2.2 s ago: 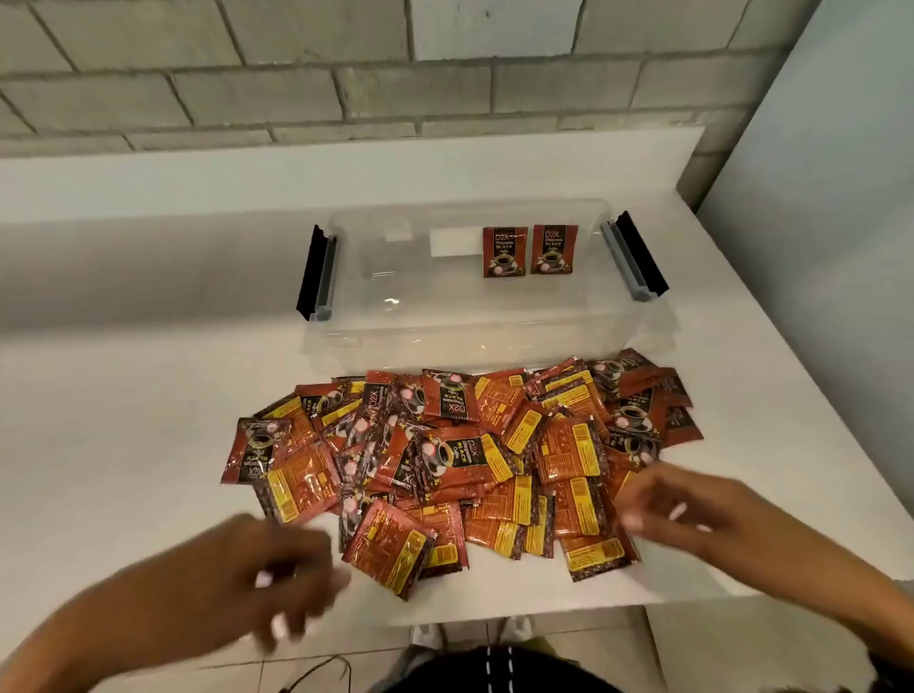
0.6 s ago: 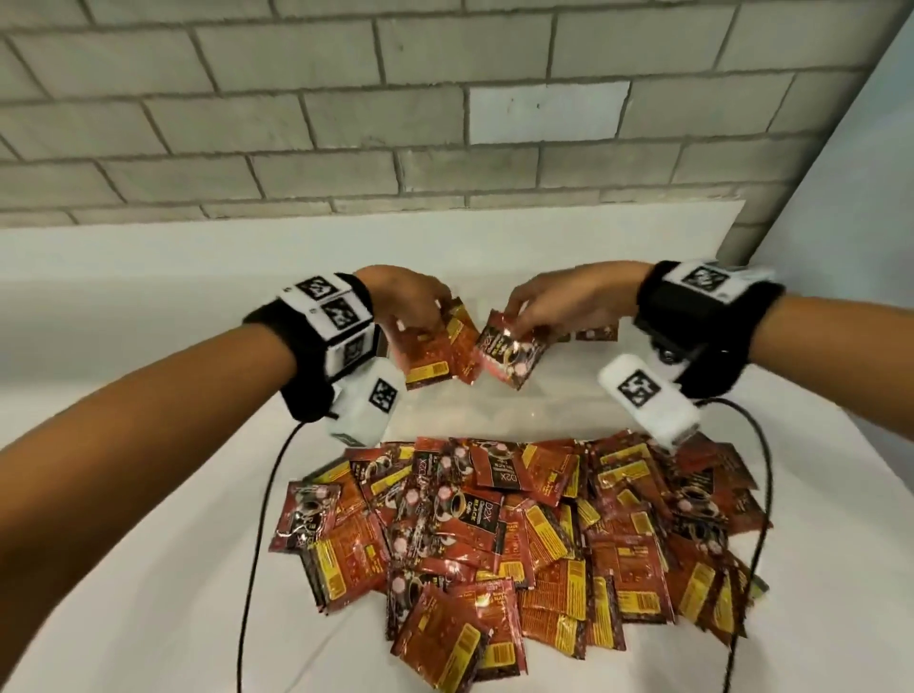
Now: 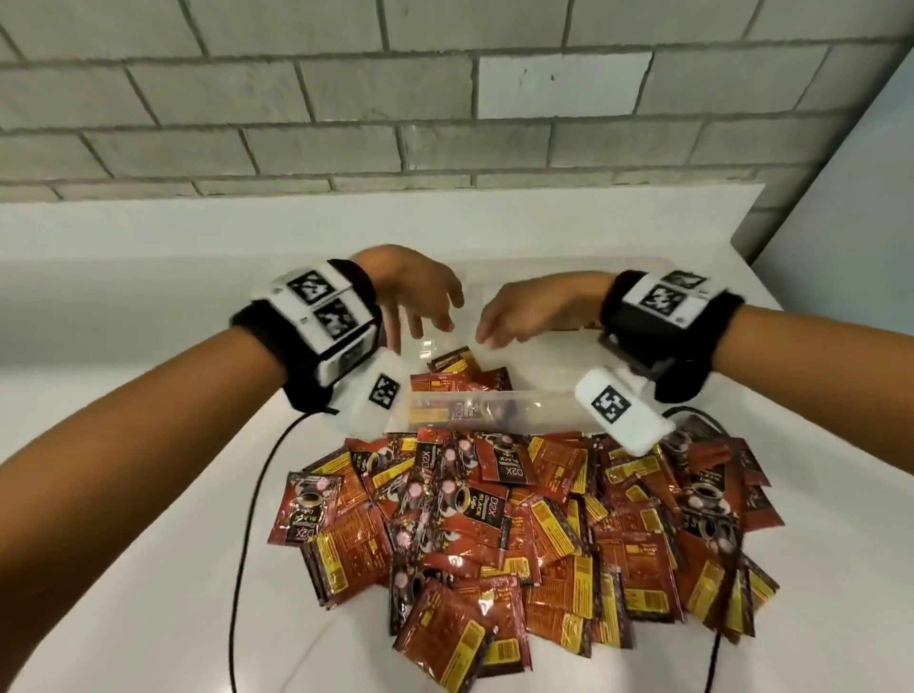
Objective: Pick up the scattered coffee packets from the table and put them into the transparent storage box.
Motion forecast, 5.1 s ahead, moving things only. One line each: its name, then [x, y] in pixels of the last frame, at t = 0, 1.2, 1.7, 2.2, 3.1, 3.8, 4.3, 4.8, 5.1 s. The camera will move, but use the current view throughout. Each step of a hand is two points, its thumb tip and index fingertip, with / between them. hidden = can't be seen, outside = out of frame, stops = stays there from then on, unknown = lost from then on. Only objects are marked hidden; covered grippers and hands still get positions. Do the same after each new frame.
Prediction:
bunch of red coffee packets: [311, 502] [352, 459] [313, 366] [455, 303] hidden [435, 364] stops
bunch of red coffee packets: [710, 479] [704, 472] [729, 453] [776, 310] [451, 362] [463, 369] stops
bunch of red coffee packets: hidden [395, 490] [395, 490] [395, 490] [395, 490] [404, 474] [381, 480] [339, 373] [452, 296]
bunch of red coffee packets: [636, 472] [636, 472] [636, 472] [636, 472] [636, 472] [626, 461] [624, 452] [677, 403] [572, 299]
left hand: [450, 329]/[458, 308] [372, 485]/[360, 452] [302, 383]/[332, 343] [471, 305]/[479, 296] [419, 379]/[419, 391] [456, 511]/[410, 468] [395, 485]/[388, 464] [328, 364]/[347, 336] [456, 269]/[475, 265]
right hand: [485, 342]/[474, 341] [688, 459]/[695, 457] [735, 456]/[741, 443] [792, 283]/[750, 273] [440, 364]/[446, 362] [608, 478]/[646, 462] [611, 467]/[624, 438] [665, 381]/[669, 363] [571, 278]/[566, 288]

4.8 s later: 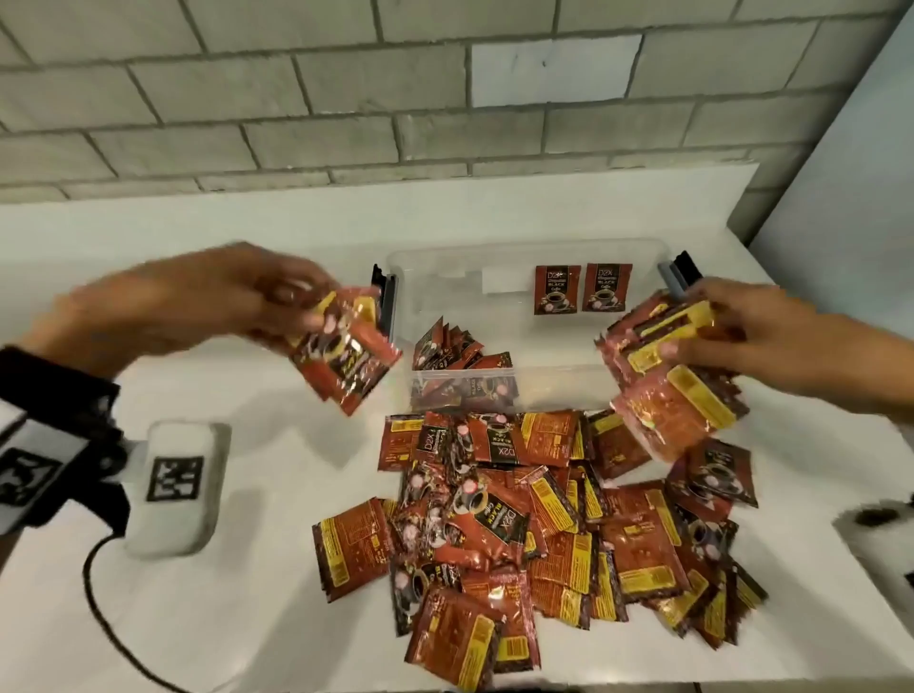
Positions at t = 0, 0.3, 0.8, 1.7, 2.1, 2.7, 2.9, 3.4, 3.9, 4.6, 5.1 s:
bunch of red coffee packets: [343, 347] [451, 279] [436, 307] [434, 321] [434, 321] [434, 321] [434, 321] [434, 321] hidden hidden hidden
bunch of red coffee packets: [668, 372] [566, 278] [459, 328] [437, 349] [437, 349] [437, 349] [437, 349] [437, 349] [437, 349] hidden hidden
bunch of red coffee packets: hidden hidden hidden [434, 487] [440, 488] [449, 474] [434, 468] [425, 428] [435, 241] [445, 303] [447, 327]
bunch of red coffee packets: [643, 536] [643, 536] [643, 536] [643, 536] [649, 523] [648, 475] [646, 459] [625, 460] [664, 420] [489, 339] [478, 354]
left hand: [333, 333]/[350, 315] [453, 252]/[472, 249] [435, 296]/[436, 297] [386, 389]/[387, 391] [473, 530]/[428, 440] [439, 475]/[430, 450] [423, 473]/[428, 443] [416, 430]/[425, 405] [423, 237]/[446, 213] [438, 289]/[470, 296] [438, 335]/[480, 286]
right hand: [656, 350]/[660, 334] [565, 257]/[561, 267] [455, 308]/[452, 315] [554, 317]/[552, 340] [659, 578]/[653, 485] [645, 498]/[635, 474] [648, 477]/[629, 456] [620, 452]/[622, 446] [664, 410]/[661, 417] [488, 321]/[488, 329] [471, 332]/[467, 341]

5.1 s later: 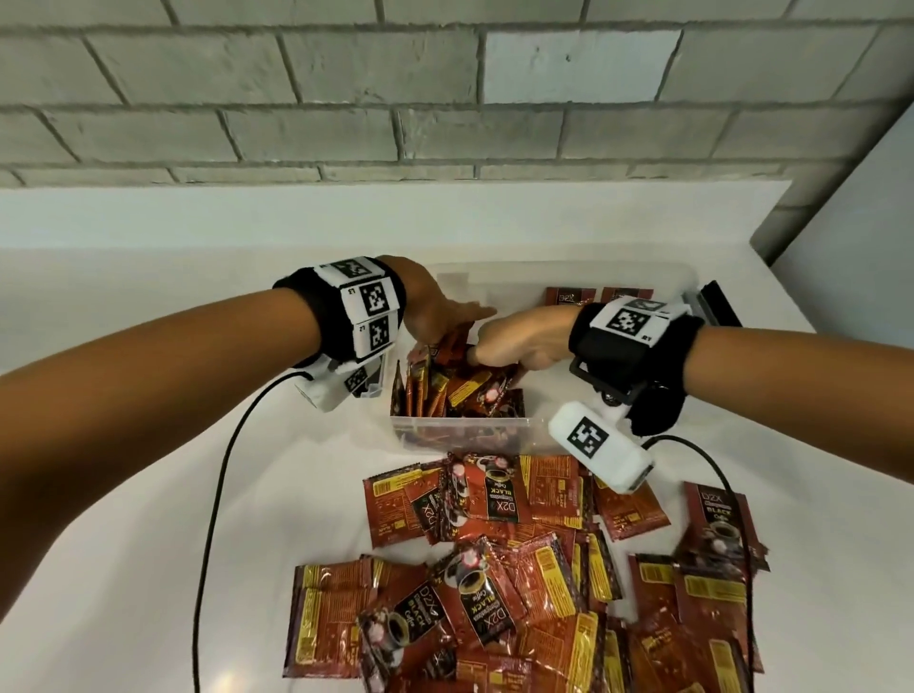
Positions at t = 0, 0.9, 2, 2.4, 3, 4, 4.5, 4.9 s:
bunch of red coffee packets: [476, 493] [470, 491] [466, 492] [483, 328] [504, 373] [531, 371] [531, 371] hidden
bunch of red coffee packets: [720, 534] [724, 537] [740, 517] [627, 348] [562, 379] [615, 379] stops
bunch of red coffee packets: hidden hidden hidden [484, 506] [484, 506] [500, 504] [502, 520] [518, 411]
bunch of red coffee packets: hidden hidden [652, 541] [652, 541] [652, 541] [655, 539] [661, 537] [671, 394]
left hand: [435, 364]/[483, 307] [456, 549]/[412, 514] [455, 506]/[446, 485] [473, 339]/[499, 284] [491, 367]/[518, 328] [500, 520]/[438, 463] [514, 536]/[479, 488] [505, 414]/[506, 369]
right hand: [472, 363]/[467, 371] [683, 516]/[695, 478] [724, 538]/[699, 480] [616, 362]/[587, 319] [553, 402]/[551, 353] [640, 596]/[616, 451] [638, 561]/[646, 504] [668, 392]/[656, 365]

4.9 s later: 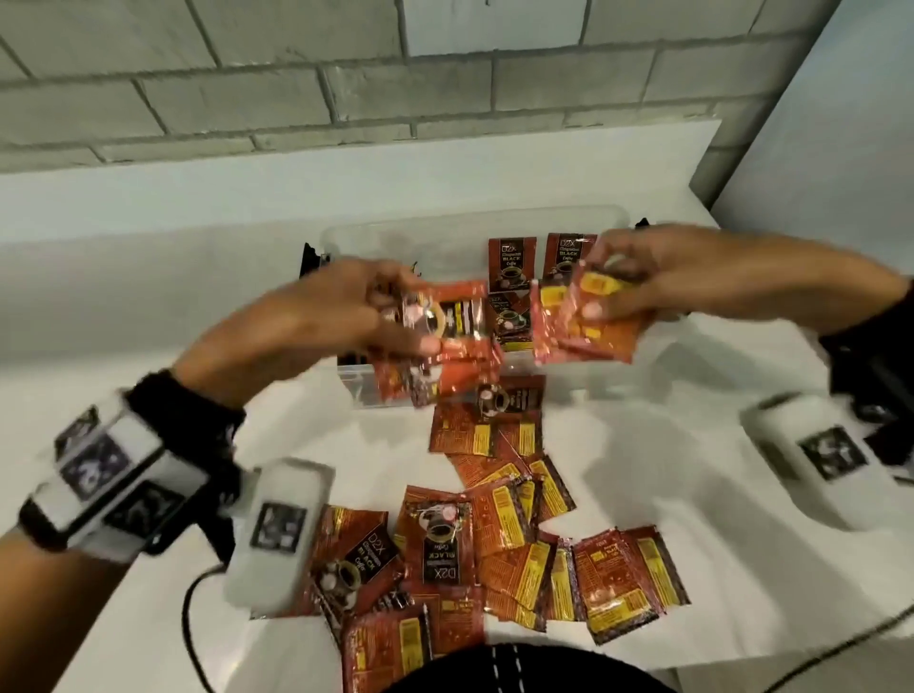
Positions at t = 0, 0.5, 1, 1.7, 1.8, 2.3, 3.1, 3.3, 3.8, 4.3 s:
bunch of red coffee packets: [440, 340] [451, 278] [453, 303] [453, 303] [453, 303] [453, 303] hidden hidden hidden hidden
bunch of red coffee packets: [586, 314] [518, 322] [495, 325] [495, 325] [495, 325] [495, 325] hidden hidden hidden hidden
bunch of red coffee packets: [347, 563] [347, 563] [347, 563] [341, 571] [364, 565] [355, 501] [448, 266] [469, 331] [465, 361] hidden
bunch of red coffee packets: [628, 580] [628, 580] [628, 580] [613, 566] [619, 559] [546, 424] [526, 419] [524, 427] [516, 293] [495, 339]
bunch of red coffee packets: hidden hidden hidden hidden hidden hidden hidden hidden [482, 432] [470, 447]
left hand: [434, 348]/[436, 308] [439, 284]/[468, 257] [440, 293]/[462, 268] [393, 681]/[376, 484] [381, 638]/[362, 466] [370, 520]/[378, 492] [446, 276]/[466, 264] [453, 305]/[461, 275] [454, 436]/[441, 437] [487, 511]/[467, 431]
right hand: [587, 315]/[578, 293] [506, 316]/[497, 322] [534, 286]/[527, 283] [583, 623]/[578, 496] [596, 609]/[595, 506] [544, 458]/[537, 395] [514, 446]/[519, 400] [513, 457]/[507, 427] [516, 298]/[510, 277] [513, 345]/[520, 320]

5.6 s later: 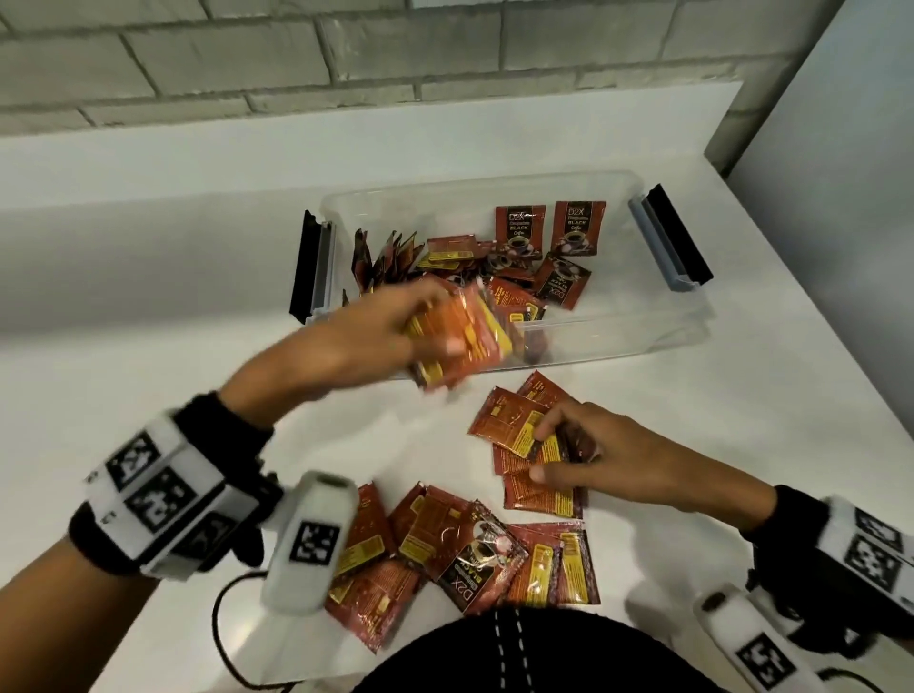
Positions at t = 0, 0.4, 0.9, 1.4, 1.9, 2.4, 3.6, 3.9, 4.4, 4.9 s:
bunch of red coffee packets: [460, 336] [432, 252] [418, 263] [418, 263] [418, 263] hidden hidden hidden hidden hidden
bunch of red coffee packets: [528, 446] [547, 457] [539, 339] [459, 267] [430, 293] stops
bunch of red coffee packets: [366, 567] [366, 567] [366, 567] [371, 579] [358, 521] [407, 287] [444, 316] stops
bunch of red coffee packets: [457, 543] [457, 543] [457, 543] [457, 543] [457, 543] [457, 543] [451, 499] [445, 508] [418, 446] [415, 207]
bunch of red coffee packets: [554, 564] [554, 564] [554, 564] [554, 564] [554, 564] [547, 574] [575, 436] [569, 441] [534, 551] [469, 577]
red coffee packet: [546, 393] [546, 393] [546, 393] [546, 393] [546, 393] [546, 393] [535, 405] [530, 418] hidden hidden
red coffee packet: hidden hidden hidden hidden hidden hidden [485, 556] [485, 556] [485, 556] [426, 594]
left hand: [463, 340]/[468, 324] [425, 244]/[429, 232] [407, 240]/[399, 235] [437, 583]/[425, 465] [364, 532]/[405, 440] [408, 301]/[417, 264] [468, 539]/[441, 422] [448, 548]/[440, 451] [415, 454]/[438, 406] [409, 210]/[411, 173]
right hand: [530, 470]/[536, 441] [540, 446]/[547, 396] [552, 323]/[529, 300] [461, 262]/[456, 245] [467, 272]/[462, 239] [587, 611]/[498, 572] [553, 410]/[563, 375] [538, 449]/[554, 394] [516, 563]/[480, 493] [489, 595]/[446, 537]

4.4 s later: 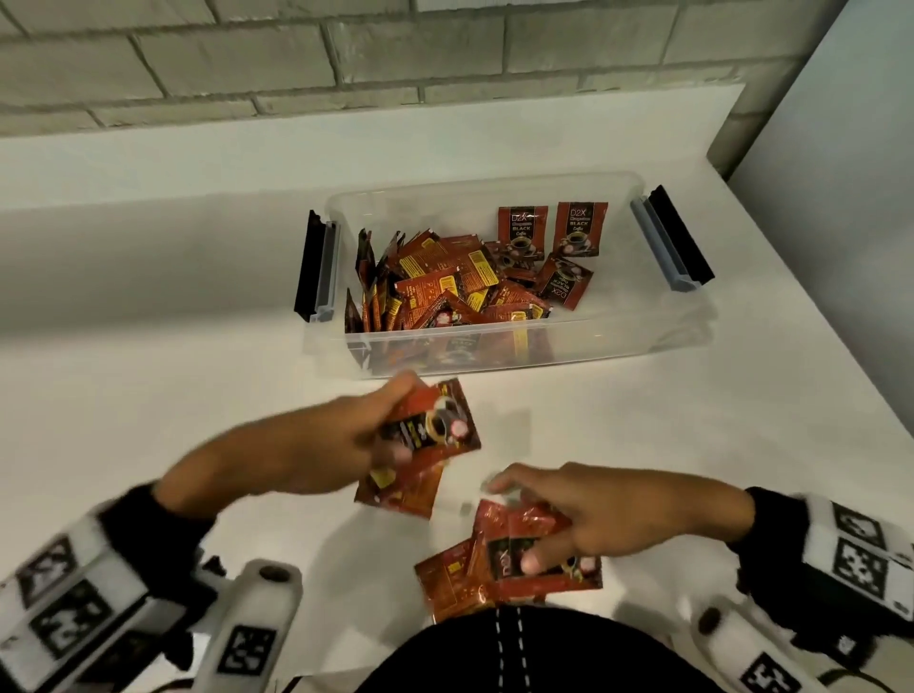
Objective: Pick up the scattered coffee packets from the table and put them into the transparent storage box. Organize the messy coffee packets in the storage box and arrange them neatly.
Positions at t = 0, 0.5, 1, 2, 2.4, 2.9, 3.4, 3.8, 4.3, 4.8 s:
bunch of red coffee packets: [421, 440] [419, 206] [418, 234] hidden hidden hidden hidden hidden hidden hidden
bunch of red coffee packets: [536, 549] [471, 574] [511, 420] [433, 286] [433, 285] [419, 289] [416, 287] stops
red coffee packet: [450, 579] [431, 588] [444, 438] hidden hidden hidden hidden hidden hidden hidden
left hand: [418, 451]/[440, 404] [413, 210]/[415, 174] [397, 240]/[401, 236] [443, 247]/[446, 238] [422, 266]/[434, 222] [431, 278]/[428, 229] [431, 271]/[433, 219] [430, 271]/[431, 227] stops
right hand: [518, 560]/[482, 491] [491, 592]/[448, 535] [497, 439]/[464, 401] [539, 246]/[547, 247] [461, 245]/[468, 285] [446, 243]/[459, 265] [437, 254]/[455, 291] [446, 231]/[462, 272] [534, 228]/[484, 240] [553, 207]/[520, 212]

